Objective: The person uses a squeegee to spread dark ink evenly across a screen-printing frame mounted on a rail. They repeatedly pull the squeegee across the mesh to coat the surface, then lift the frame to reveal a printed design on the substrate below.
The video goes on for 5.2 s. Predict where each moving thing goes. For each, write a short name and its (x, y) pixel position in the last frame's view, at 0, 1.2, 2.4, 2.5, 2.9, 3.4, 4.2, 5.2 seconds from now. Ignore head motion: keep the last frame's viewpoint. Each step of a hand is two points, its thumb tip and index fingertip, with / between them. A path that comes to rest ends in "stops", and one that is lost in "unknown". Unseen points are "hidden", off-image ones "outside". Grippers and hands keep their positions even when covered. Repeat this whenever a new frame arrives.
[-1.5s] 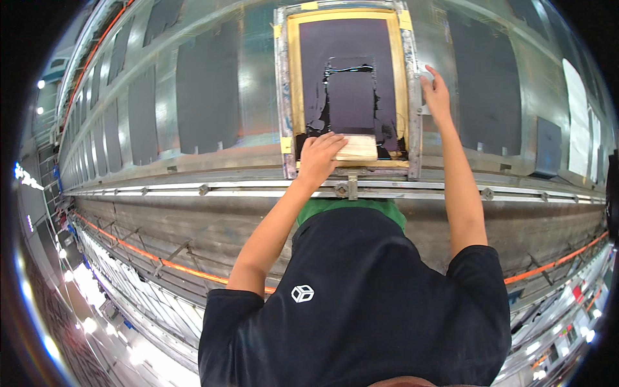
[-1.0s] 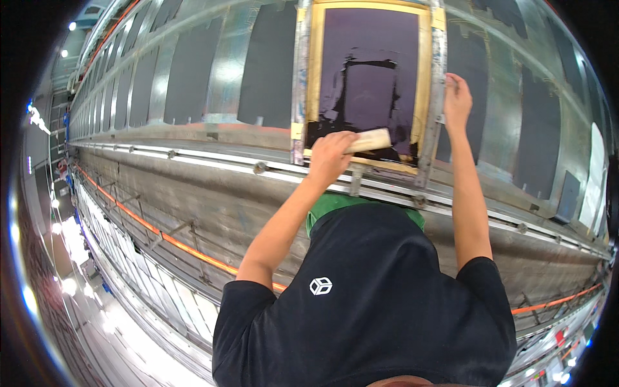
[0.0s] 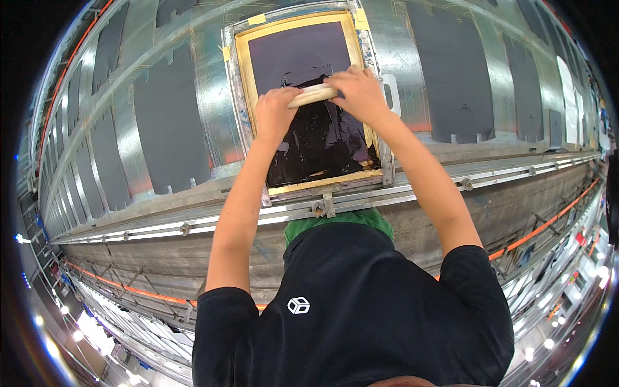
wooden squeegee: (311, 95) (315, 109) (272, 169) (235, 173) (203, 178) (180, 125) (188, 152) (193, 186)
screen-printing frame with yellow border: (308, 102) (308, 102) (255, 106) (220, 118) (179, 133) (160, 147) stops
left hand: (296, 103)/(301, 92) (296, 115)/(302, 104) (262, 184)/(262, 168) (231, 185)/(227, 173) (195, 189)/(197, 174) (174, 132)/(174, 123) (177, 156)/(179, 148) (185, 188)/(186, 179)
right hand: (335, 99)/(328, 80) (339, 115)/(331, 99) (336, 64)/(338, 59) (293, 72)/(295, 67) (236, 98)/(241, 93) (192, 128)/(188, 112) (202, 155)/(193, 144) (213, 186)/(206, 168)

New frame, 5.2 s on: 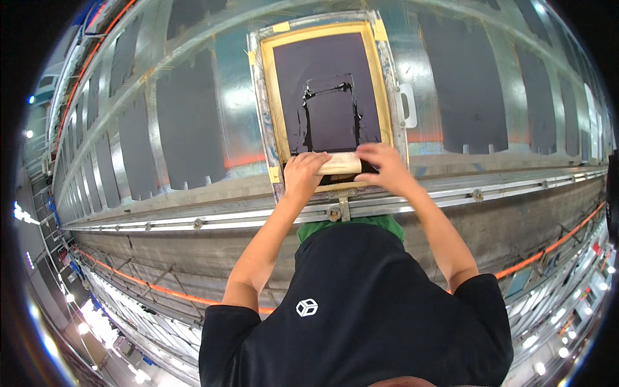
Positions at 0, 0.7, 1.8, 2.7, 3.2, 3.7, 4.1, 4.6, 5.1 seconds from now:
wooden squeegee: (336, 164) (314, 172) (207, 171) (198, 133) (204, 164) (212, 178) (216, 185) (170, 189) (159, 181)
screen-printing frame with yellow border: (327, 102) (305, 103) (195, 141) (198, 137) (198, 137) (198, 137) (219, 126) (174, 142) (159, 152)
left hand: (319, 166)/(327, 155) (299, 183)/(306, 165) (197, 175)/(204, 166) (191, 139)/(192, 129) (197, 172)/(198, 160) (204, 183)/(207, 173) (209, 193)/(210, 181) (170, 197)/(166, 189) (152, 187)/(158, 180)
right hand: (365, 167)/(362, 145) (385, 70)/(384, 67) (235, 113)/(241, 98) (214, 135)/(206, 124) (218, 170)/(209, 157) (226, 186)/(218, 172) (263, 102)/(270, 94) (199, 111)/(204, 107) (182, 128)/(187, 123)

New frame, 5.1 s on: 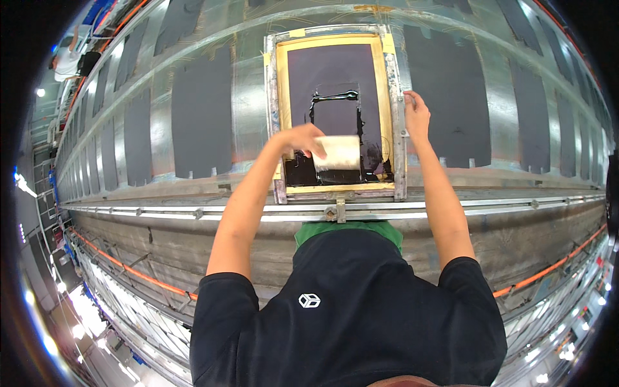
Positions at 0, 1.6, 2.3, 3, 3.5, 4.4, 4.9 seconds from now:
wooden squeegee: (337, 152) (339, 137) (331, 145) (304, 181) (195, 180) (205, 119) (213, 167)
screen-printing frame with yellow border: (336, 112) (331, 111) (331, 111) (298, 112) (215, 127) (212, 131) (212, 131)
left hand: (324, 158)/(327, 151) (319, 141)/(329, 128) (316, 153)/(323, 140) (290, 193)/(298, 174) (198, 188)/(194, 182) (199, 128)/(202, 118) (204, 173)/(206, 160)
right hand: (407, 96)/(406, 93) (362, 144)/(355, 128) (379, 145)/(385, 126) (374, 83)/(374, 79) (269, 103)/(272, 100) (217, 123)/(216, 107) (228, 173)/(219, 160)

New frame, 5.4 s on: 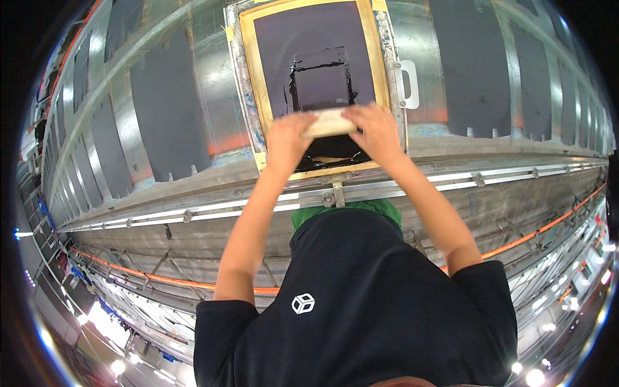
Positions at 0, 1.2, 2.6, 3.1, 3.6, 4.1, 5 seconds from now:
wooden squeegee: (329, 123) (315, 75) (192, 165) (172, 118) (190, 164) (191, 161) (196, 177)
screen-printing frame with yellow border: (315, 82) (319, 77) (184, 123) (167, 133) stops
left hand: (307, 133)/(314, 117) (301, 91)/(303, 76) (185, 176)/(184, 164) (168, 129)/(168, 117) (182, 170)/(181, 158) (184, 169)/(183, 158) (188, 180)/(188, 171)
right hand: (353, 132)/(345, 114) (397, 63)/(400, 53) (236, 84)/(240, 80) (183, 118)/(180, 101) (205, 166)/(193, 155) (208, 167)/(196, 154) (211, 186)/(204, 168)

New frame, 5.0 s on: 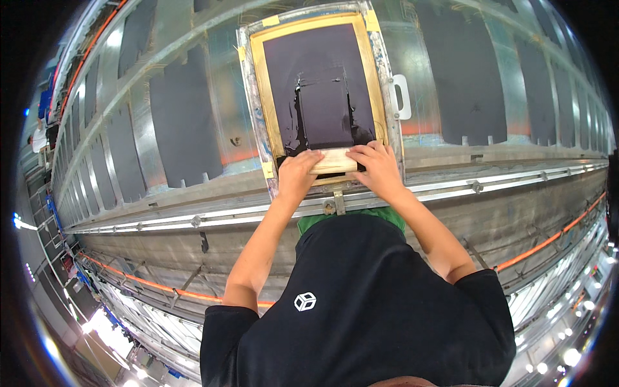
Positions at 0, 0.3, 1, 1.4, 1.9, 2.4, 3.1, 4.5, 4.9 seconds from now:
wooden squeegee: (333, 161) (319, 90) (247, 175) (215, 196) (209, 178) (192, 132) (192, 133) (212, 180) (197, 198)
screen-printing frame with yellow border: (319, 97) (326, 94) (236, 116) (194, 134) (198, 137) (194, 137) (194, 137) (204, 129) (192, 137)
left hand: (315, 165)/(321, 153) (304, 105)/(307, 91) (240, 190)/(239, 173) (206, 203)/(208, 191) (200, 183)/(202, 172) (184, 139)/(185, 130) (185, 143)/(184, 132) (205, 191)/(203, 180) (192, 206)/(190, 194)
right hand: (353, 173)/(350, 150) (393, 78)/(397, 69) (303, 76)/(304, 72) (243, 101)/(247, 96) (242, 103)/(249, 95) (206, 133)/(201, 122) (208, 137)/(200, 127) (251, 100)/(260, 90) (225, 91)/(228, 87)

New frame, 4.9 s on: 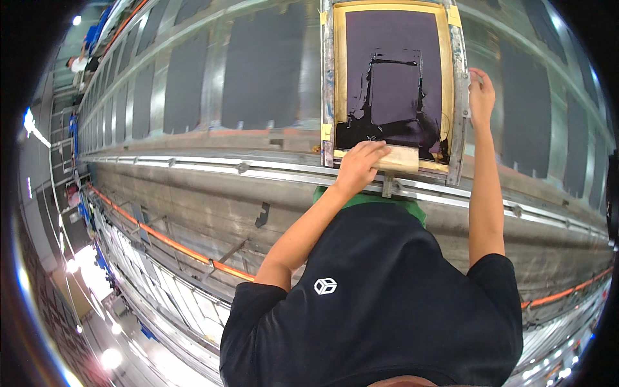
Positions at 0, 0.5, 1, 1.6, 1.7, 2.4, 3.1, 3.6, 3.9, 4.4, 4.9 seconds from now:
wooden squeegee: (393, 158) (252, 116) (271, 122) (270, 113) (268, 127) (267, 126) (267, 129) (275, 142) (250, 147) (184, 124) (197, 120)
screen-printing frame with yellow border: (394, 87) (275, 81) (275, 84) (264, 82) (264, 82) (264, 82) (264, 82) (279, 84) (266, 86) (198, 94) (203, 95)
left hand: (372, 164)/(387, 149) (248, 127)/(245, 119) (257, 124)/(266, 117) (255, 118)/(261, 107) (253, 129)/(260, 117) (252, 129)/(259, 118) (253, 131)/(261, 122) (261, 148)/(268, 135) (240, 154)/(243, 141) (181, 134)/(182, 128) (187, 122)/(195, 116)
right hand: (470, 74)/(467, 71) (344, 63)/(347, 62) (338, 67)/(345, 62) (287, 123)/(281, 107) (287, 135)/(279, 118) (284, 133)/(278, 118) (284, 137)/(279, 122) (343, 62)/(348, 61) (327, 54)/(331, 53) (234, 72)/(240, 69) (236, 78)/(243, 71)

